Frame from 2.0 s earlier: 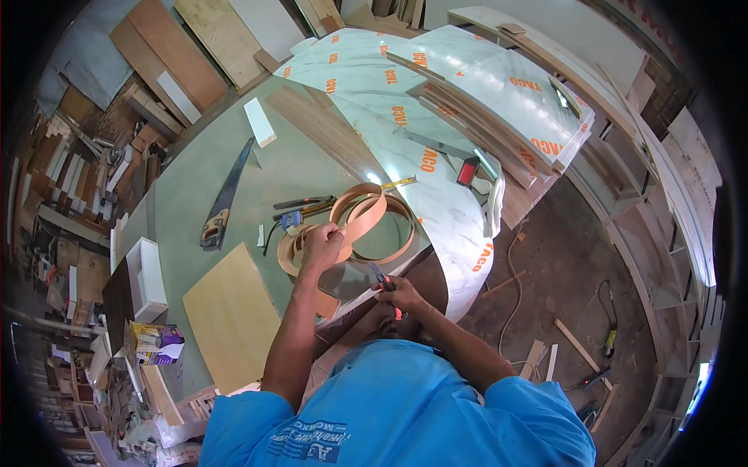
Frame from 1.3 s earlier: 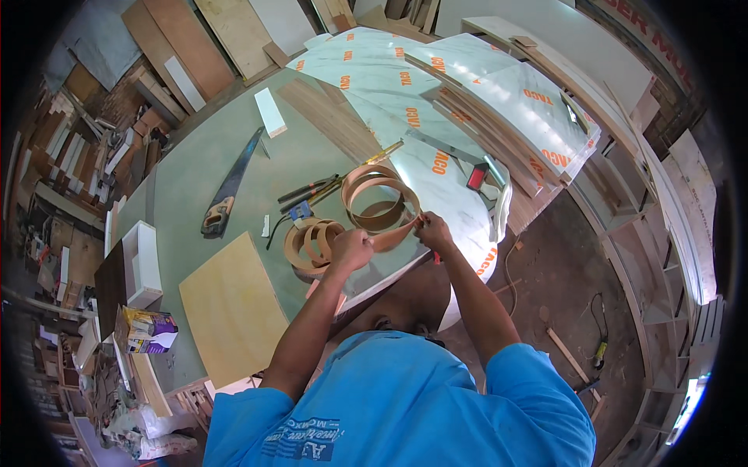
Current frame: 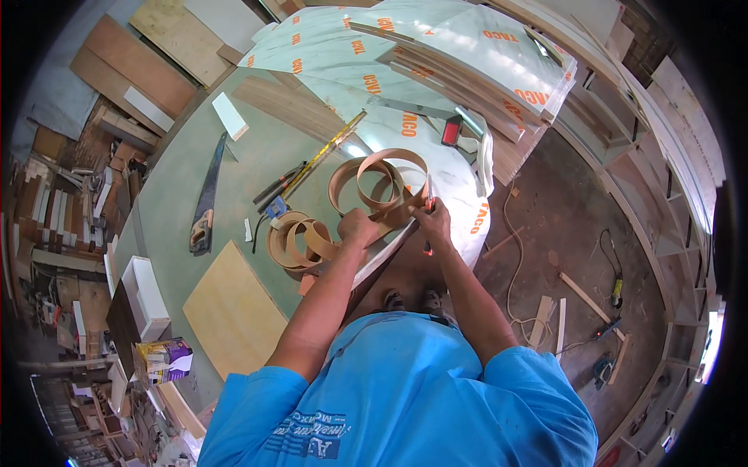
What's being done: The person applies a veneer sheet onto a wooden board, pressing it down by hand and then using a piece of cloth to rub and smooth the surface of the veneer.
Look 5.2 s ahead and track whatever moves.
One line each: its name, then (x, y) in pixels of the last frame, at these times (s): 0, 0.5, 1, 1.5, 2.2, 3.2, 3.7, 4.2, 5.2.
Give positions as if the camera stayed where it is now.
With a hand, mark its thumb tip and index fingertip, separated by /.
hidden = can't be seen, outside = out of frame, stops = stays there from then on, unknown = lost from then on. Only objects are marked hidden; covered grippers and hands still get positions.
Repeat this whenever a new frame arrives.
loosely coiled tan edge banding strip: (300, 241) (298, 243) (297, 241) (300, 240) (298, 243) (300, 236) (288, 241) stops
tan edge banding ring roll: (378, 187) (374, 186) (376, 186) (379, 185) (374, 187) (352, 198) (346, 193) (362, 183) (363, 207)
red utility knife: (428, 222) (407, 263) (389, 244) hidden hidden (392, 216) (369, 186) (346, 201) (429, 218)
left hand: (373, 226)/(361, 225) (371, 232)/(359, 226) (365, 227)/(361, 223) (367, 226)/(361, 222) (364, 229)/(361, 226) (334, 197)/(336, 200) (322, 189)/(320, 190) (329, 187)/(328, 194) (277, 246)/(271, 246)
right hand: (411, 209)/(424, 209) (395, 249)/(398, 247) (385, 244)/(389, 241) (381, 241)/(385, 239) (383, 250)/(387, 249) (359, 195)/(361, 188) (342, 190)/(353, 184) (343, 205)/(349, 200) (405, 197)/(410, 198)

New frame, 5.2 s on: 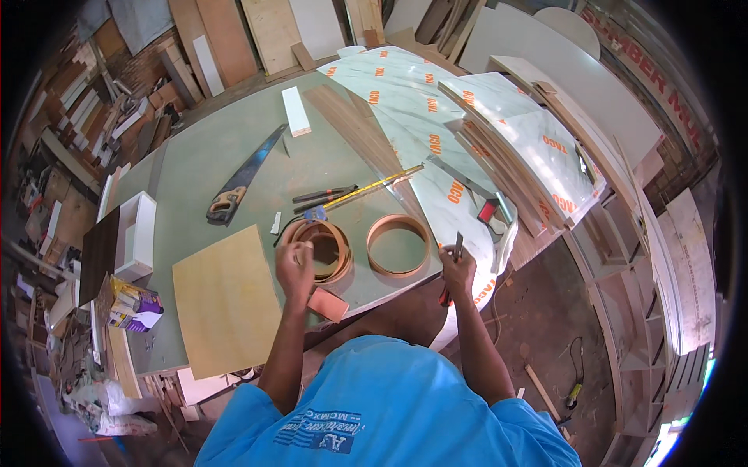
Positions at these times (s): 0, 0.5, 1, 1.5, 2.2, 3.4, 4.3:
loosely coiled tan edge banding strip: (318, 250) (312, 245) (275, 331) (321, 464) outside outside outside
red utility knife: (452, 274) (449, 320) (442, 308) hidden hidden hidden outside
left hand: (311, 248)/(303, 246) (346, 266)/(333, 256) (262, 352)/(274, 317) (311, 438)/(307, 432) outside outside outside
right hand: (440, 250)/(442, 253) (438, 313)/(442, 314) (422, 304)/(423, 304) (325, 420)/(314, 405) outside outside outside

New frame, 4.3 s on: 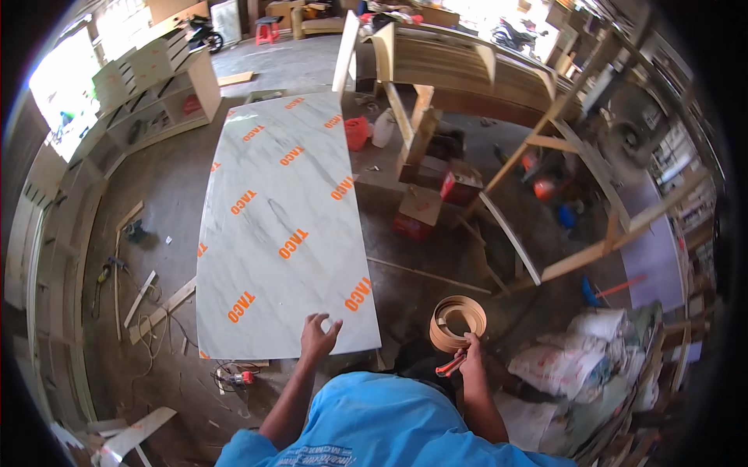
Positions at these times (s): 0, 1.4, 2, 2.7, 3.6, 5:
loosely coiled tan edge banding strip: (458, 323) (427, 214) (424, 178) hidden hidden hidden
red utility knife: (453, 363) hidden (346, 219) (333, 240) hidden hidden
left hand: (344, 323)/(330, 317) (368, 269)/(330, 253) (369, 270)/(339, 257) (395, 446)/(400, 451) outside unknown
right hand: (467, 332)/(467, 338) (436, 214)/(436, 215) (322, 211)/(326, 210) (304, 270)/(300, 253) (275, 368)/(269, 365) (218, 440)/(217, 436)

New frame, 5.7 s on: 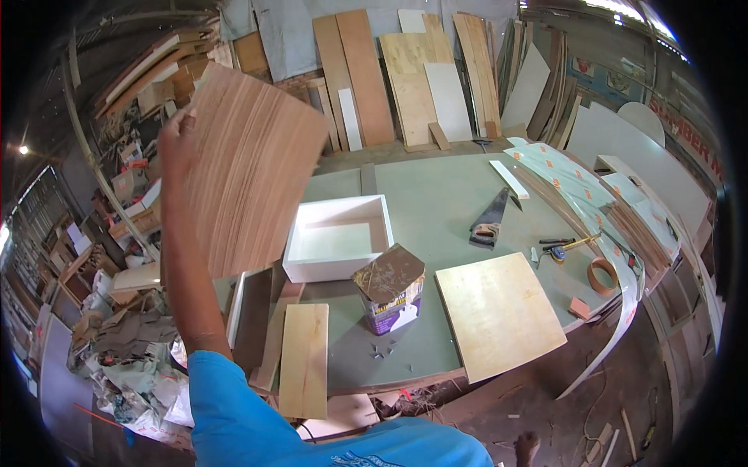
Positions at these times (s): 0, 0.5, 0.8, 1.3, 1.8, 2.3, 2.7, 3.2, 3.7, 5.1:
wood-grain veneer sheet with dark backing: (248, 169) (365, 192) (622, 274) (631, 276) (571, 265) (527, 302) (506, 309) (501, 308) (502, 312) (522, 274)
right hand: (521, 434)/(522, 436) (612, 313)/(653, 268) (680, 320)/(700, 283) (677, 370)/(682, 358) (599, 355)/(600, 349) (564, 346)/(565, 350) (550, 343)/(551, 343) (547, 341)/(545, 342) (556, 341)/(553, 338) (558, 329)/(556, 325)

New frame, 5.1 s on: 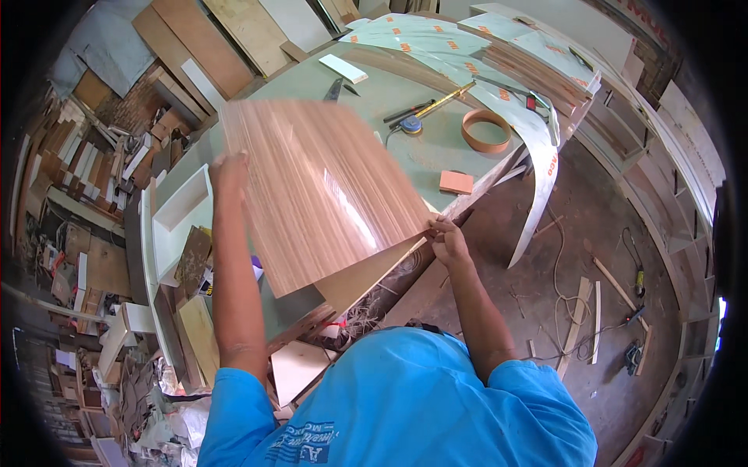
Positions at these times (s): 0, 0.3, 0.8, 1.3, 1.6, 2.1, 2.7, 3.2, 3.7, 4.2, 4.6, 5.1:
wood-grain veneer sheet with dark backing: (321, 189) (323, 172) (334, 208) (336, 198) (339, 218) (338, 208) (340, 210) (338, 213) stops
left hand: (245, 152)/(244, 156) (243, 174)/(240, 169) (268, 229)/(263, 238) (270, 222)/(262, 238) (276, 231)/(266, 247) (280, 226)/(273, 242) (282, 228)/(274, 243) (280, 231)/(273, 246) (281, 230)/(275, 245) (280, 232)/(272, 247) (282, 232)/(276, 246) (286, 231)/(280, 245)
right hand: (435, 219)/(431, 215) (448, 197)/(447, 190) (443, 208)/(443, 202) (445, 207)/(444, 201) (446, 211)/(445, 206) (451, 209)/(448, 205) (451, 208)/(448, 204) (450, 210)/(447, 206) (449, 211)/(446, 207) (446, 212)/(444, 208) (447, 221)/(448, 221) (379, 288)/(377, 290)

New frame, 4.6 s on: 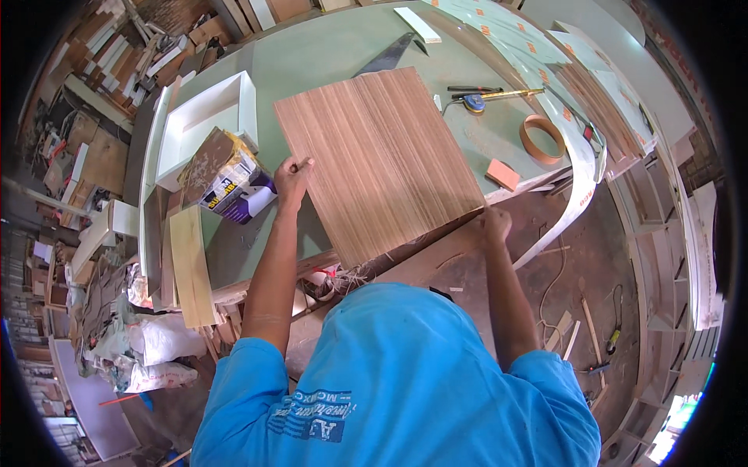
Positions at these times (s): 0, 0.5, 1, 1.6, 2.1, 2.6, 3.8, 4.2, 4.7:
left hand: (310, 161)/(298, 173) (314, 161)/(303, 174) (316, 162)/(303, 175) (318, 161)/(307, 171) (316, 164)/(307, 174) (312, 170)/(304, 178) (320, 179)/(309, 182) (318, 181)/(309, 185) (374, 182)/(352, 169)
right hand: (480, 207)/(479, 207) (393, 250)/(390, 252) (393, 248)/(393, 250) (394, 246)/(395, 248) (477, 209)/(477, 208) (478, 209)/(479, 207) (446, 145)/(445, 143) (448, 145)/(447, 143) (395, 204)/(388, 180)

